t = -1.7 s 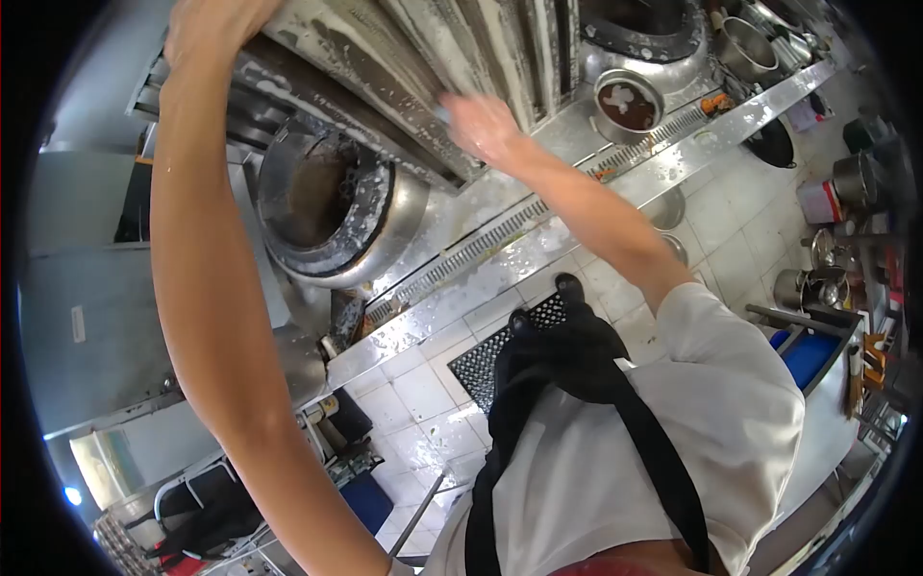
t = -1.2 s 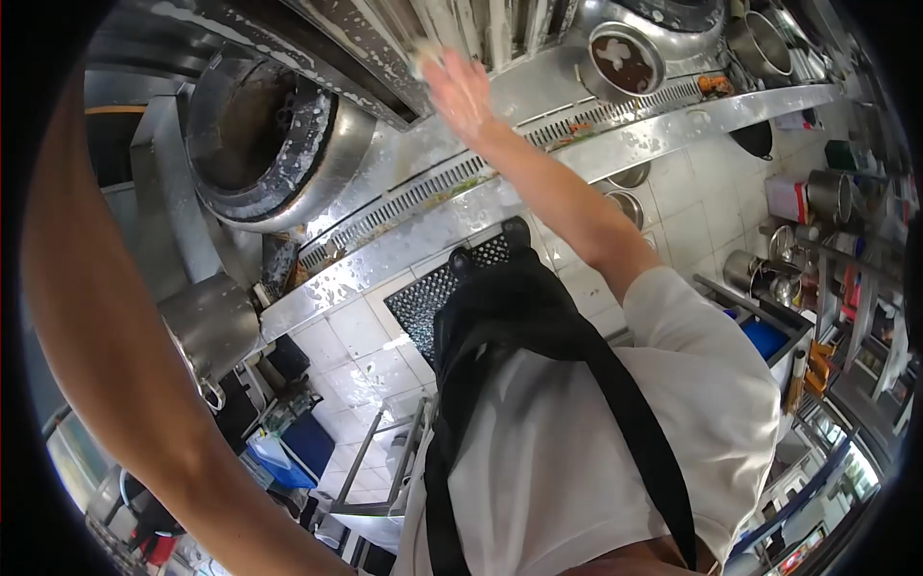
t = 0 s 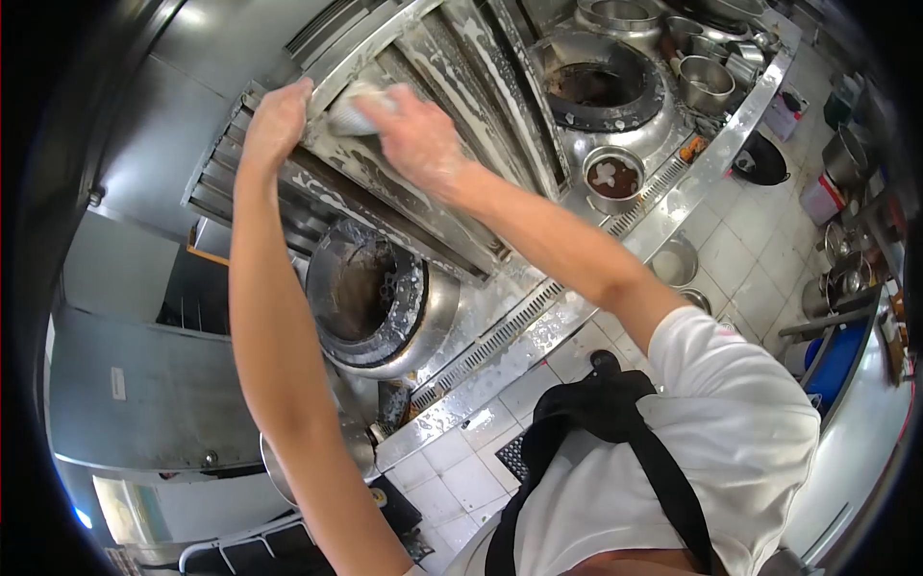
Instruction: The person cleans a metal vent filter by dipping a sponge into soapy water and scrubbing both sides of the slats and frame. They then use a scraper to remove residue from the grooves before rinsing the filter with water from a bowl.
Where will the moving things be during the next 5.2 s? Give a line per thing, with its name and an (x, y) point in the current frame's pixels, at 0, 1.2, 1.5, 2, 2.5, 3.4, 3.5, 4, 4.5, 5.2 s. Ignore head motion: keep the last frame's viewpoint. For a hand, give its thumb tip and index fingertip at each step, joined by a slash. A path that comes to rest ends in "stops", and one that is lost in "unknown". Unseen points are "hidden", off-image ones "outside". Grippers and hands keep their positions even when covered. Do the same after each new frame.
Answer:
slatted metal vent filter: (433, 144) (435, 139) (432, 149) (422, 192) (434, 182) (442, 164) (437, 161) (432, 168) (413, 197) (413, 201)
pale blue sponge: (355, 111) (388, 146) (458, 210) (480, 230) (423, 186) (350, 160) (347, 159) (415, 224) (376, 205) (319, 219)
left hand: (308, 84)/(311, 92) (318, 74)/(307, 81) (335, 85)/(304, 84) (330, 99)/(305, 92) (335, 101)/(292, 93) (310, 105)/(309, 105) (297, 104)/(293, 102) (293, 114)/(289, 118) (289, 126)/(290, 123) (293, 140)/(295, 142)
right hand: (390, 126)/(365, 104) (403, 161)/(386, 148) (459, 208)/(443, 193) (488, 242)/(478, 233) (452, 216)/(434, 194) (356, 194)/(344, 168) (357, 197)/(344, 166) (425, 242)/(407, 232) (393, 214)/(367, 207) (331, 230)/(307, 211)

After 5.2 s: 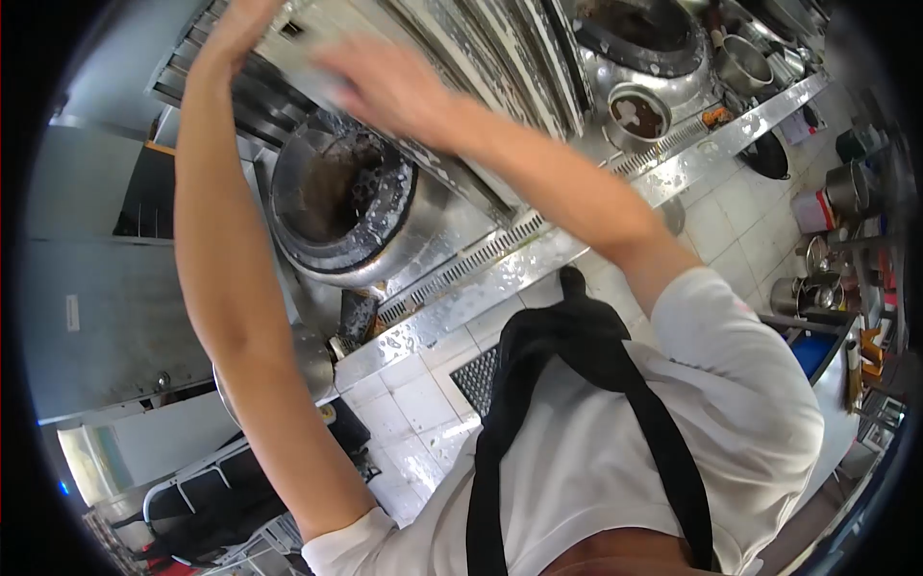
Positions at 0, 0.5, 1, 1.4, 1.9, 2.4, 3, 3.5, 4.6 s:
slatted metal vent filter: (440, 79) (459, 75) (452, 55) (408, 60) (421, 28) (422, 38) (454, 28) (395, 45) (467, 27)
pale blue sponge: (320, 79) (381, 138) (436, 97) (497, 187) (396, 23) (462, 109) (583, 70) hidden (603, 96)
shallow steel bowl: hidden hidden hidden (481, 18) (481, 18) (481, 18) (481, 18) (467, 29) outside
left hand: outside outside outside/(279, 8) (257, 41)/(237, 52) (295, 13)/(260, 14) (287, 20)/(254, 12) (279, 5)/(237, 22) (303, 17)/(225, 51) outside
right hand: (333, 95)/(307, 67) (408, 166)/(386, 135) (463, 95)/(471, 71) (516, 178)/(510, 158) (416, 26)/outside (477, 99)/(485, 73) (600, 53)/(602, 40) (482, 23)/(482, 21) outside

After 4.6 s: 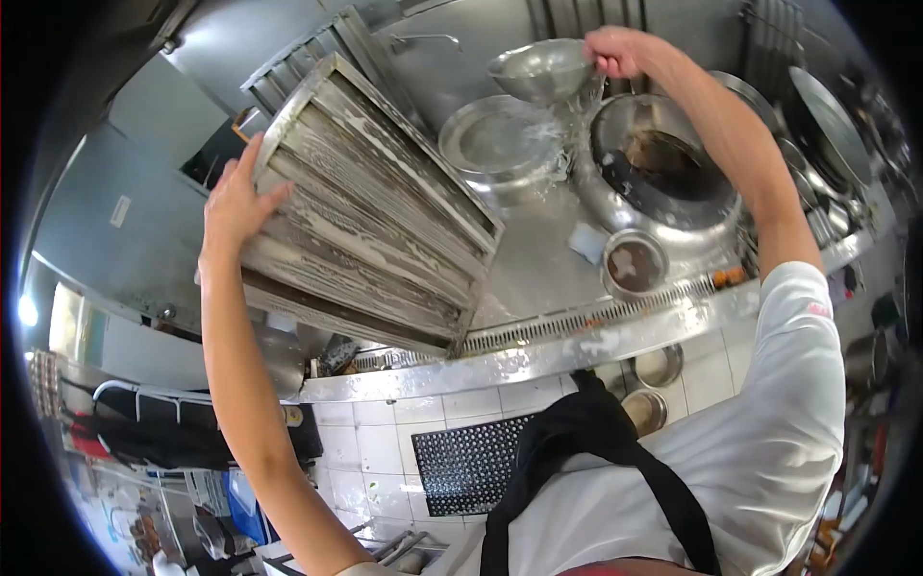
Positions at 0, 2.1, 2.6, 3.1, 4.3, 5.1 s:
slatted metal vent filter: (368, 216) hidden hidden hidden hidden (349, 257)
shallow steel bowl: (544, 69) hidden hidden hidden hidden (474, 193)
flat black scraper pad: (337, 354) (337, 354) (337, 354) hidden hidden (462, 310)

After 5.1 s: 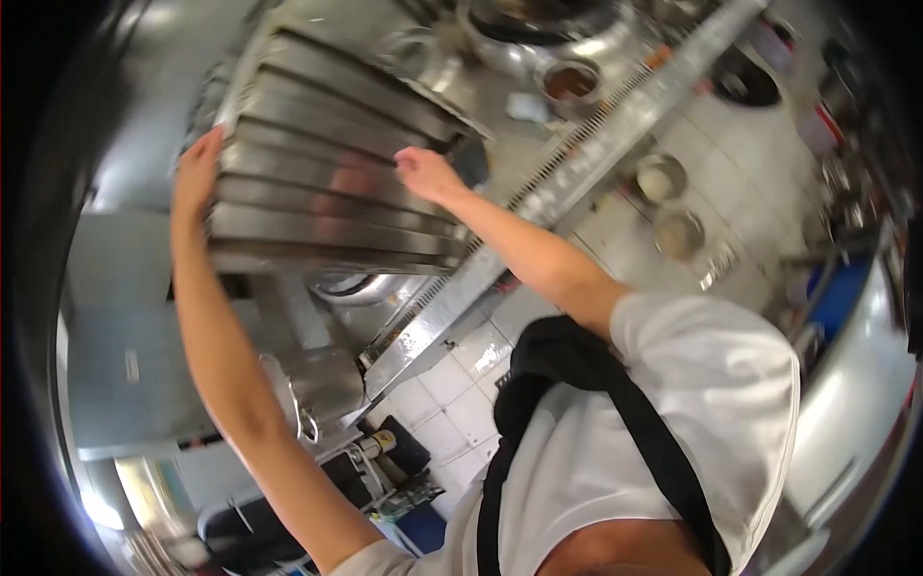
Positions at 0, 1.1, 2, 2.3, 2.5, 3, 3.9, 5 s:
slatted metal vent filter: (339, 166) (308, 172) (320, 170) (317, 173) (310, 182) (323, 173) (328, 160) (319, 169)
flat black scraper pad: (464, 161) (358, 171) (379, 163) (385, 179) (391, 196) (393, 239) (392, 138) (308, 19)
left hand: (222, 129)/(224, 131) (211, 148)/(221, 154) (209, 141)/(219, 143) (214, 149)/(222, 152) (214, 149)/(218, 151) (229, 153)/(228, 157) (239, 173)/(224, 161) (261, 130)/(236, 119)
right hand: (406, 169)/(400, 161) (346, 213)/(343, 181) (358, 207)/(338, 193) (376, 212)/(344, 204) (412, 231)/(382, 219) (365, 267)/(363, 221) (362, 161)/(350, 135) (288, 17)/outside

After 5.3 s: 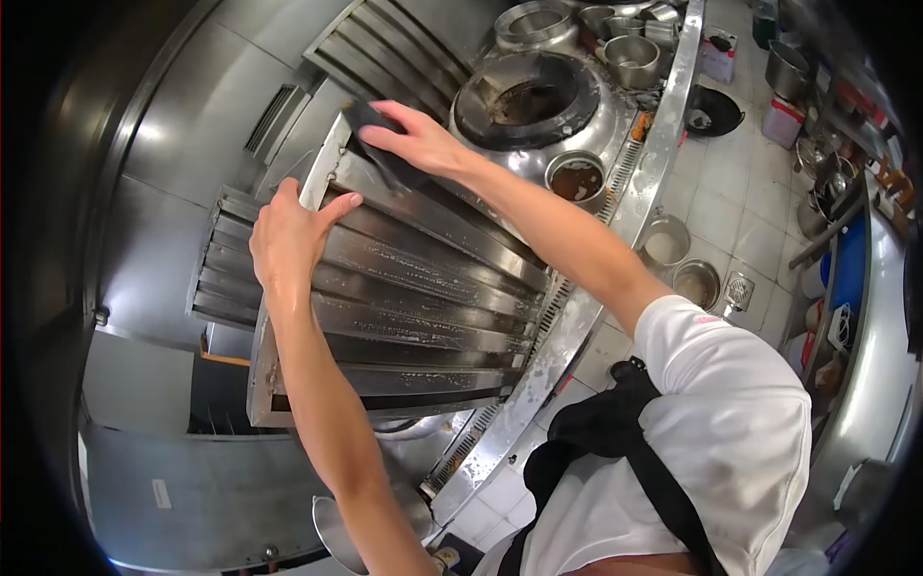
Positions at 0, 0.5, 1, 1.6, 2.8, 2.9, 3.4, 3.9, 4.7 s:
slatted metal vent filter: (397, 281) (393, 266) (403, 262) (410, 268) (418, 268) (420, 271) (428, 253) (420, 230) (422, 235)
flat black scraper pad: (384, 144) (375, 145) (375, 141) (373, 144) (416, 160) (423, 164) (394, 146) (469, 178) (475, 192)
left hand: (358, 197)/(300, 200) (366, 189)/(301, 194) (370, 191)/(309, 197) (370, 192)/(303, 197) (378, 191)/(307, 198) (379, 193)/(305, 199) (382, 193)/(313, 203) (376, 191)/(313, 196) (373, 193)/(309, 205)
right hand: (353, 134)/(351, 105) (362, 138)/(365, 108) (349, 134)/(348, 93) (351, 143)/(344, 108) (380, 129)/(367, 112) (389, 128)/(374, 114) (380, 125)/(365, 116) (433, 154)/(418, 144) (442, 174)/(422, 164)

